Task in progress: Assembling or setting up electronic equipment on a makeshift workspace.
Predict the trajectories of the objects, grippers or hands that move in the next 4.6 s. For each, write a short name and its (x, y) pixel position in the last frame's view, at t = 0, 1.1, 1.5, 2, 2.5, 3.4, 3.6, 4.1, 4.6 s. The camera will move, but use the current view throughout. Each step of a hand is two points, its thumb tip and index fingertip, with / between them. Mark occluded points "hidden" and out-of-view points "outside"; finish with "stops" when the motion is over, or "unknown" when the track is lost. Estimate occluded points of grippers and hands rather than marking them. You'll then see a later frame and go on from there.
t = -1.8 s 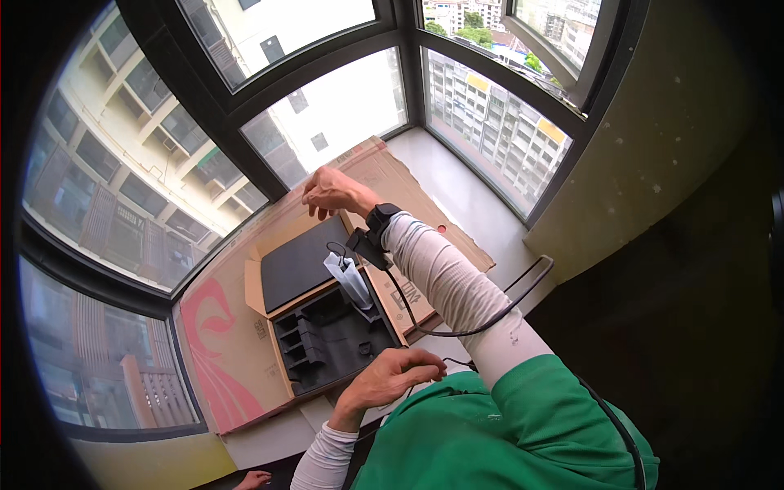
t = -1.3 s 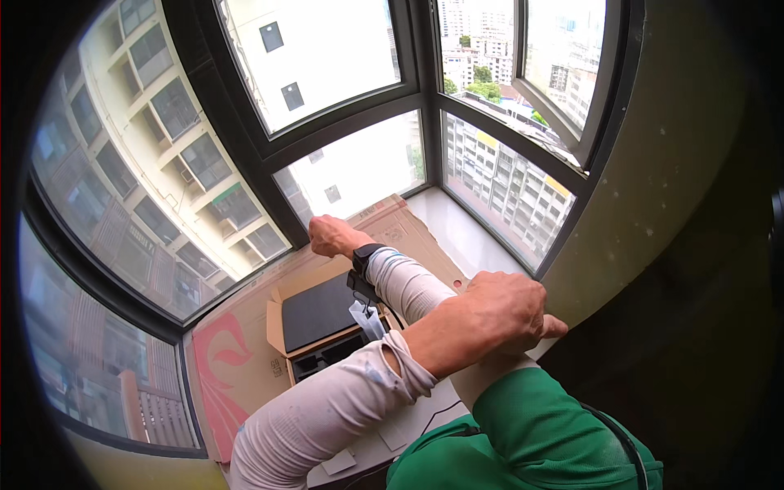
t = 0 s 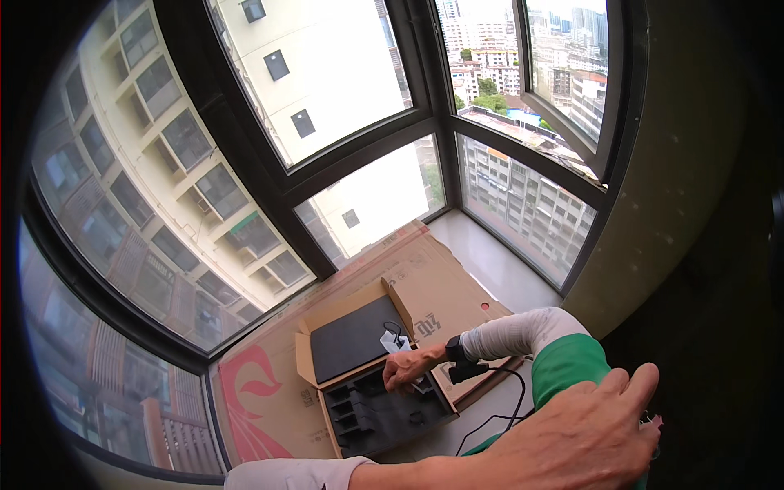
pink binder clip: (654, 424) (654, 424) (654, 424) (654, 424) (654, 424) outside outside (619, 408) (625, 437)
left hand: (642, 480)/(622, 453) outside outside/(565, 479) (653, 453)/(663, 435) (432, 430)/(441, 439) (307, 462)/(305, 452) (300, 467)/(297, 457) (413, 420)/(413, 403) (601, 424)/(625, 403)
right hand: (392, 389)/(397, 393) (404, 320)/(406, 324) (416, 325)/(420, 331) (386, 366)/(391, 369) (360, 329)/(366, 331) (331, 310)/(333, 311) (326, 317)/(323, 313) (318, 311)/(314, 309) (306, 310)/(303, 308)

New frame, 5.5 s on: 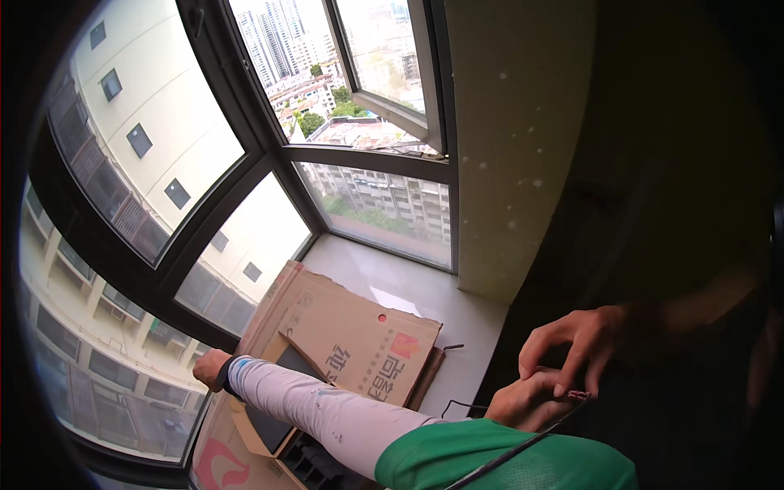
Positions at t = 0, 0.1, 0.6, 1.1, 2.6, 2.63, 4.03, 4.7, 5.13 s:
pink binder clip: (578, 396) (573, 394) (589, 399) (576, 361) hidden hidden hidden hidden hidden
left hand: (562, 403)/(566, 385) (563, 407)/(569, 388) (572, 418)/(580, 391) (550, 409)/(561, 384) outside/(389, 488) outside/(379, 485) outside (284, 398)/(293, 385) (292, 385)/(300, 379)
right hand: (497, 393)/(450, 363) (414, 397)/(379, 372) (219, 373)/(213, 368) (215, 370)/(213, 370) (238, 299)/(238, 305) (245, 292)/(243, 297) (248, 271)/(247, 273) (220, 294)/(213, 302) (227, 365)/(233, 369)

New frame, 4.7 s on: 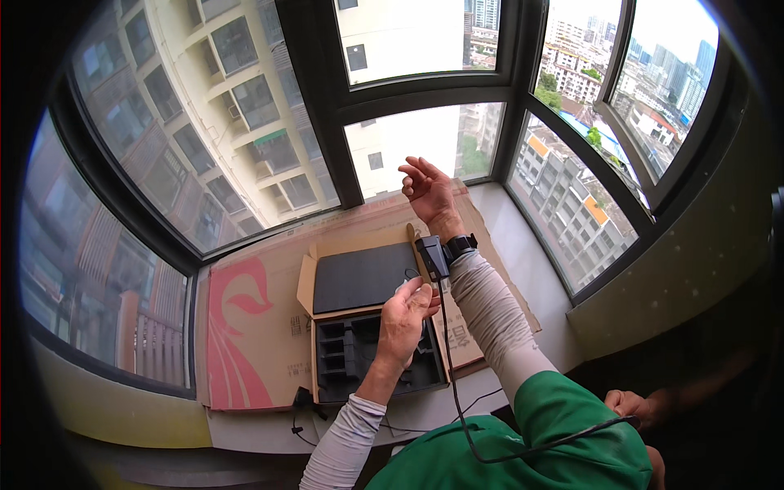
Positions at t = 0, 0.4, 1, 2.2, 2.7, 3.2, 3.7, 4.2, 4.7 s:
black wrist camera with strap and cable: (303, 399) (303, 399) (302, 404) (156, 314) (202, 315) (274, 314) (375, 306) (344, 340) (402, 342)
left hand: (428, 285)/(432, 279) (427, 278)/(435, 278) (307, 396)/(304, 394) (155, 340)/(166, 352) unknown
right hand: (426, 157)/(411, 158) (372, 214)/(371, 222) (394, 286)/(399, 291) (413, 341)/(413, 344) (430, 355)/(428, 355) (396, 314)/(368, 263) (433, 342)/(442, 338) (425, 342)/(433, 339) (463, 326)/(475, 329)

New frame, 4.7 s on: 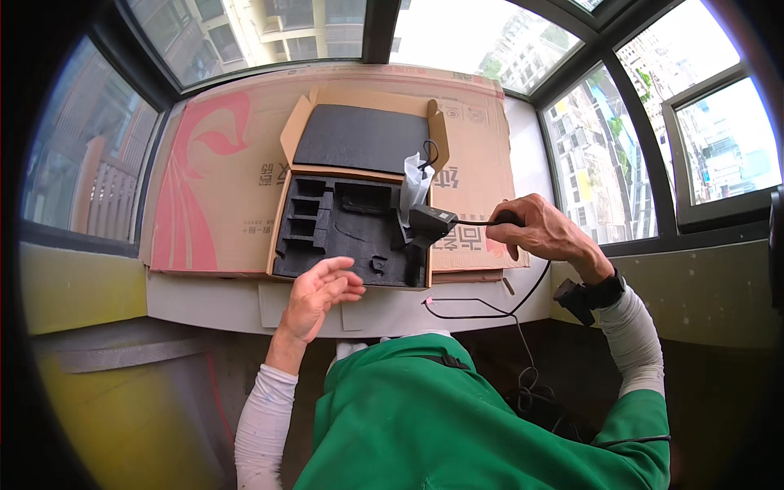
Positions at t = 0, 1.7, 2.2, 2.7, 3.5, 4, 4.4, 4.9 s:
black wrist camera with strap and cable: (429, 224) hidden hidden (137, 460) hidden hidden (274, 323) (270, 301)
right hand: (490, 230)/(495, 238) (551, 200)/(543, 198) (573, 228)/(559, 222) (520, 300)/(491, 281) (506, 397)/(429, 354) (578, 198)/(544, 145) (304, 292)/(278, 284) (286, 325)/(276, 266)

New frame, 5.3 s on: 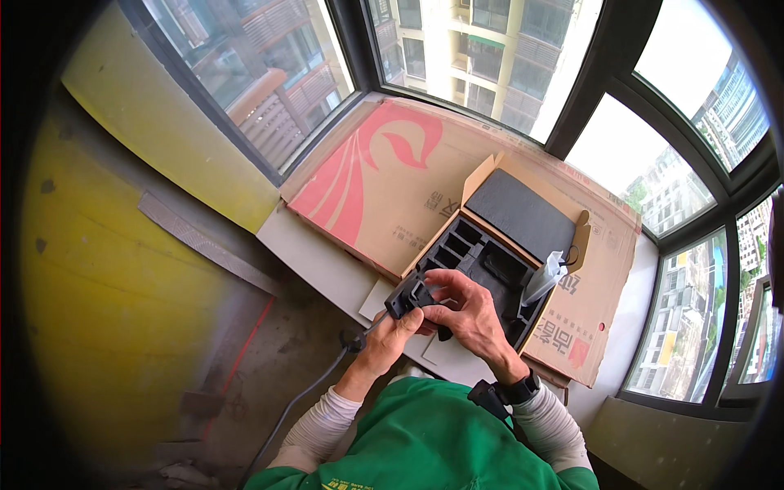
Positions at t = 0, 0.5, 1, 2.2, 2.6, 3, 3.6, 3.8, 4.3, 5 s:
black wrist camera with strap and cable: (410, 295) (404, 270) (409, 267) (446, 348) (449, 356) (447, 358) (438, 386) (436, 401) (416, 350) (460, 306)
left hand: (422, 310)/(431, 295) (410, 280)/(420, 274) (419, 280)/(429, 273) (452, 326)/(484, 336) (450, 331)/(480, 345) (442, 329)/(470, 338) (471, 361)/(505, 371) (507, 375)/(539, 398) (544, 353)/(557, 365) (415, 251)/(432, 253)
right hand: (424, 313)/(428, 279) (443, 314)/(438, 288) (458, 326)/(444, 294) (450, 325)/(440, 309) (452, 337)/(443, 320) (461, 335)/(448, 320) (450, 346)/(434, 342) (439, 362)/(423, 362) (442, 337)/(430, 338) (475, 329)/(465, 327)

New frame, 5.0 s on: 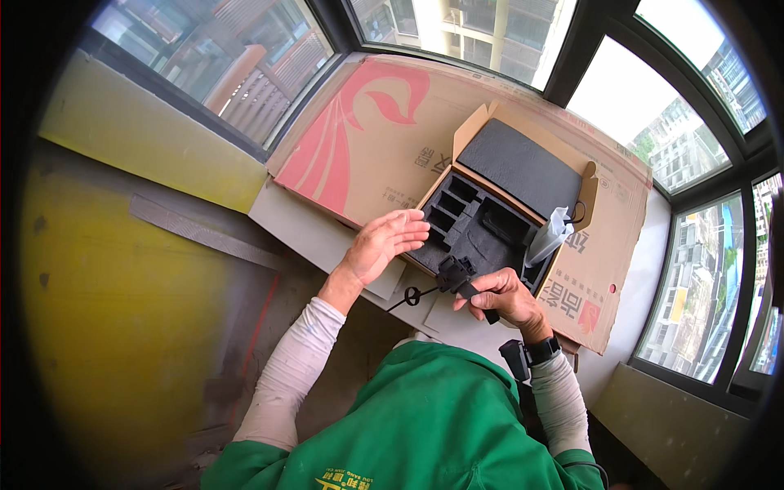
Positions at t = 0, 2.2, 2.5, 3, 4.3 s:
black wrist camera with strap and cable: (454, 274) (442, 264) (442, 268) (442, 277) (419, 292)
left hand: (401, 216)/(421, 216) (450, 252)/(437, 247) (446, 252)/(435, 249) (435, 258)/(441, 264) (411, 276)/(426, 271)
right hand: (471, 300)/(461, 298) (434, 312)/(441, 302) (446, 307)/(448, 307) (452, 313)/(445, 303) (418, 342)/(402, 332)

